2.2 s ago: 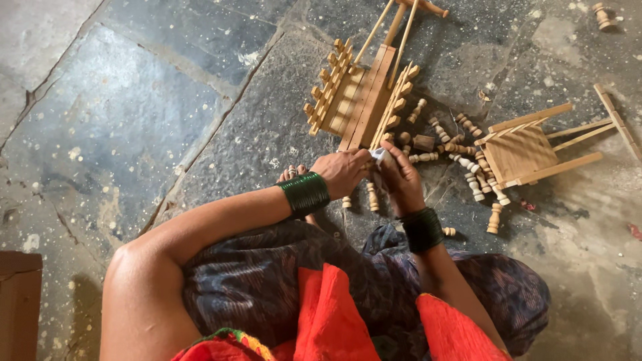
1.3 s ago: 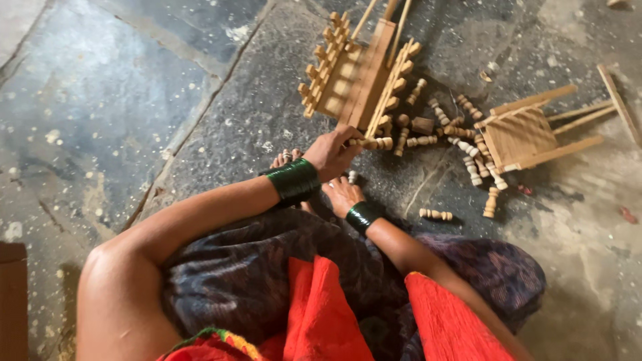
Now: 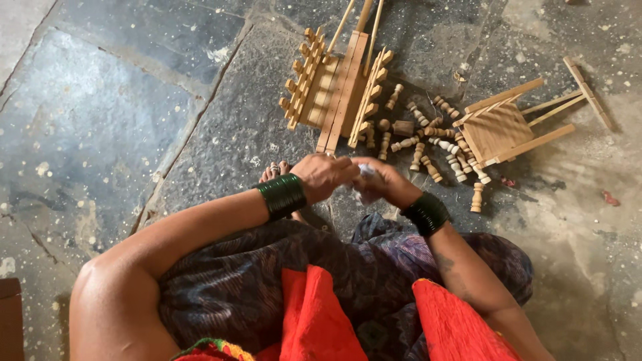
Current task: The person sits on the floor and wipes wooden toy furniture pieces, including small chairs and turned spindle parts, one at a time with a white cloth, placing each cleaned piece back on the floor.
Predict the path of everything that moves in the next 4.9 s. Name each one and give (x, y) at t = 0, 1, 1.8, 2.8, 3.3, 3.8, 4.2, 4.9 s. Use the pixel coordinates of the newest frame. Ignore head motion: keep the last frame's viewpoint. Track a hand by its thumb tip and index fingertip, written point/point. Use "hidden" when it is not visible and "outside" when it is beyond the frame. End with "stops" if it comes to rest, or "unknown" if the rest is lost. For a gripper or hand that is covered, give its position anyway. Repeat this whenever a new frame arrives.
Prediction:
white cloth: (367, 175) (363, 186) (372, 168) (374, 152) (360, 167) (344, 202) (372, 201) (455, 150)
turned wooden spindle: (357, 172) (367, 179) (363, 170) (371, 142) (371, 168) (355, 187) (353, 197) (405, 141)
left hand: (348, 171)/(351, 175) (357, 182)/(358, 173) (347, 174)/(350, 162) (352, 153)/(360, 161) (356, 175)/(343, 171) (344, 186)/(344, 184) (346, 203)/(333, 194) (329, 207)/(327, 205)
right hand: (359, 179)/(349, 165) (355, 191)/(352, 178) (363, 176)/(357, 158) (390, 156)/(381, 127) (362, 171)/(365, 164) (344, 199)/(343, 186) (360, 212)/(354, 206) (442, 155)/(449, 142)

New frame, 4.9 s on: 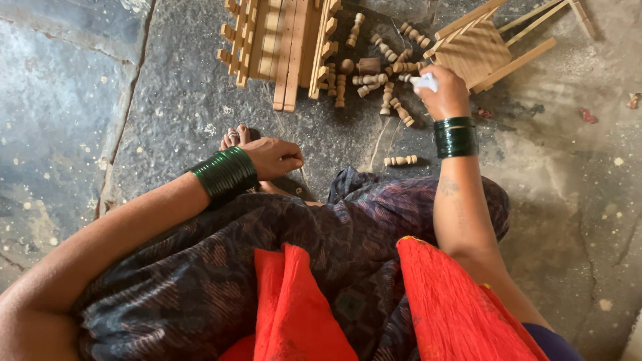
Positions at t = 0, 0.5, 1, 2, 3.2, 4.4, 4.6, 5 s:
white cloth: (426, 82) (407, 99) (347, 118) (347, 127) (340, 119) (334, 91) (333, 73) (370, 102)
turned wooden spindle: (402, 111) (398, 97) (333, 106) (340, 113) (325, 104) (315, 81) (309, 48) (314, 15)
left hand: (300, 163)/(299, 162) (304, 162)/(303, 161) (307, 125)/(346, 113) (330, 123)/(346, 113) (316, 99)/(309, 90) (311, 150)/(312, 127) (314, 167)/(312, 153) (317, 170)/(315, 157)
right hand: (414, 89)/(420, 73) (395, 103)/(401, 92) (340, 127)/(332, 106) (357, 91)/(348, 106) (358, 94)/(341, 92) (318, 89)/(327, 80) (322, 58)/(334, 50) (361, 102)/(363, 93)

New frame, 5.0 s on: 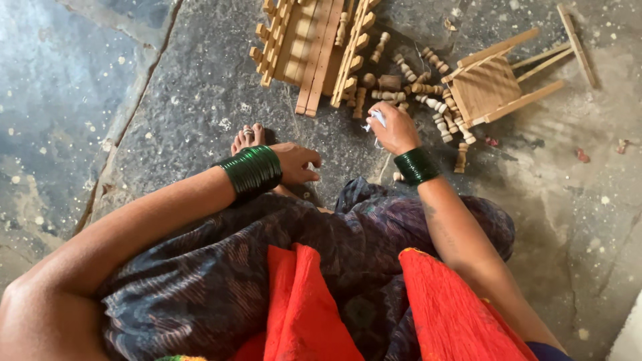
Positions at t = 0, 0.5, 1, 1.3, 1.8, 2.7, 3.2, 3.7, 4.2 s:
white cloth: (377, 119) (404, 100) (402, 96) (366, 103) (401, 93) (244, 140) (271, 151) (295, 161) hidden
turned wooden spindle: (399, 116) (399, 116) (399, 116) (399, 116) (399, 116) (399, 116) (197, 95) hidden hidden
turned wooden spindle: (359, 102) (359, 102) (359, 102) (359, 102) (359, 102) (359, 102) (359, 102) (279, 98) (400, 113)
dark wooden cylinder block: (389, 83) (389, 83) (389, 83) (377, 80) stops
left hand: (318, 178)/(317, 166) (312, 179)/(313, 169) (305, 181)/(306, 171) (305, 180)/(306, 169) (303, 179)/(303, 170) (316, 221)/(317, 210) (280, 232)/(281, 222) (295, 218)/(298, 209) (302, 197)/(304, 191)
right hand: (369, 118)/(372, 109) (400, 107)/(402, 79) (400, 107)/(405, 65) (366, 111)/(365, 79) (408, 104)/(393, 77) (252, 141)/(230, 132) (215, 139)/(210, 135) (298, 163)/(289, 154) (394, 147)/(384, 144)

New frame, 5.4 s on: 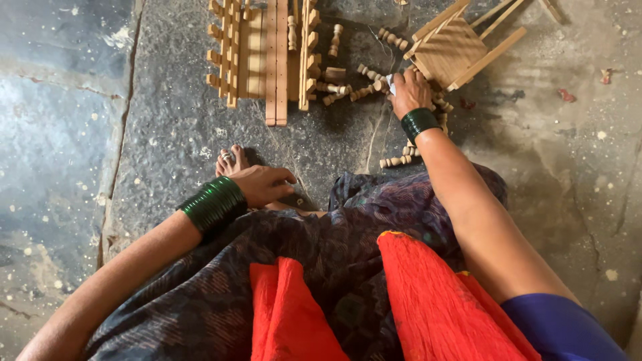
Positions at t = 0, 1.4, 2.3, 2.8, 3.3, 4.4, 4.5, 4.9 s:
white cloth: (391, 85) (327, 127) (301, 133) (326, 143) (337, 94) (332, 112) stops
turned wooden spindle: hidden (310, 128) (309, 145) (322, 148) (334, 121) (328, 113) (326, 108) (315, 119)
left hand: (290, 189)/(290, 182) (311, 145)/(312, 114) (313, 136)/(314, 156) (307, 146)/(316, 139) (320, 133)/(309, 131) (310, 138)/(294, 122) (315, 137)/(302, 128) (307, 132)/(303, 122)
right hand: (387, 94)/(394, 79) (324, 129)/(322, 122) (315, 144)/(302, 122) (324, 120)/(318, 142) (362, 99)/(337, 98) (324, 122)/(323, 110) (327, 121)/(329, 103) (332, 114)/(332, 101)

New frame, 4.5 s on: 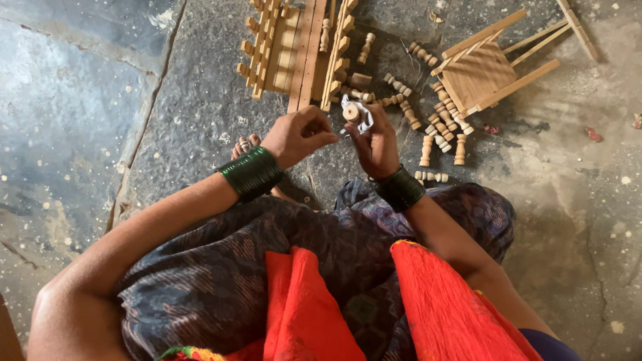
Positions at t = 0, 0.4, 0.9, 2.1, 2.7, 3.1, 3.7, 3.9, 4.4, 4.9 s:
white cloth: (359, 116) (357, 116) (359, 132) (362, 117) (362, 124) (362, 133) (342, 141) (331, 156) (387, 101) (445, 84)
turned wooden spindle: (350, 113) (337, 122) (338, 120) (337, 128) (337, 126) (337, 133) (320, 128) (314, 142) (410, 58) (443, 65)
left hand: (335, 140)/(324, 129) (327, 134)/(325, 123) (325, 132)/(326, 119) (334, 136)/(326, 127) (333, 120)/(331, 135) (335, 130)/(331, 124) (300, 122)/(309, 131) (288, 132)/(294, 140) (290, 138)/(295, 136) (290, 166)/(296, 163)
right hand: (349, 125)/(353, 108) (354, 120)/(356, 107) (372, 113)/(350, 108) (370, 112)/(354, 121) (353, 130)/(354, 117) (358, 120)/(348, 135) (337, 155)/(327, 136) (325, 169)/(312, 153) (382, 96)/(385, 86) (436, 77)/(456, 52)

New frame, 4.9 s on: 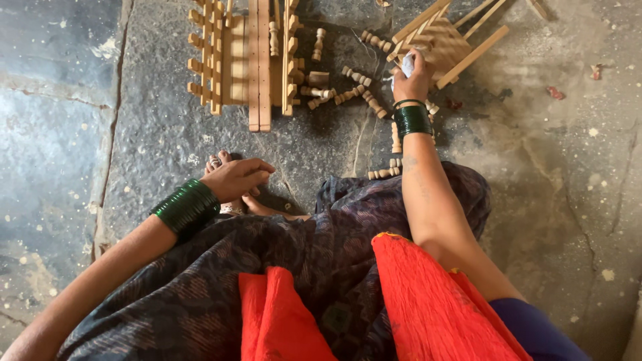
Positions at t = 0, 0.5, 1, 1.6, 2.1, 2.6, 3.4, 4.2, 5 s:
white cloth: (406, 65) (409, 68) (402, 69) (373, 81) (300, 142) (292, 139) (295, 121) (315, 114) (326, 128)
turned wooden spindle: (391, 51) (420, 50) (423, 57) (439, 71) stops
turned wooden spindle: hidden hidden hidden (372, 71) (282, 149) (265, 140) (287, 135) (305, 125) (304, 132)
left hand: (265, 175)/(271, 171) (268, 177)/(273, 174) (264, 176)/(269, 173) (268, 166)/(270, 150) (282, 161)/(273, 147) (258, 154)/(255, 134) (281, 150)/(284, 147) (291, 135)/(288, 136) (290, 139)/(293, 127)
right hand: (397, 60)/(411, 32) (398, 71)/(409, 43) (392, 73)/(398, 49) (361, 81)/(371, 60) (282, 142)/(287, 143) (278, 145)/(272, 141) (306, 118)/(289, 109) (307, 121)/(305, 121) (303, 139)/(306, 133)

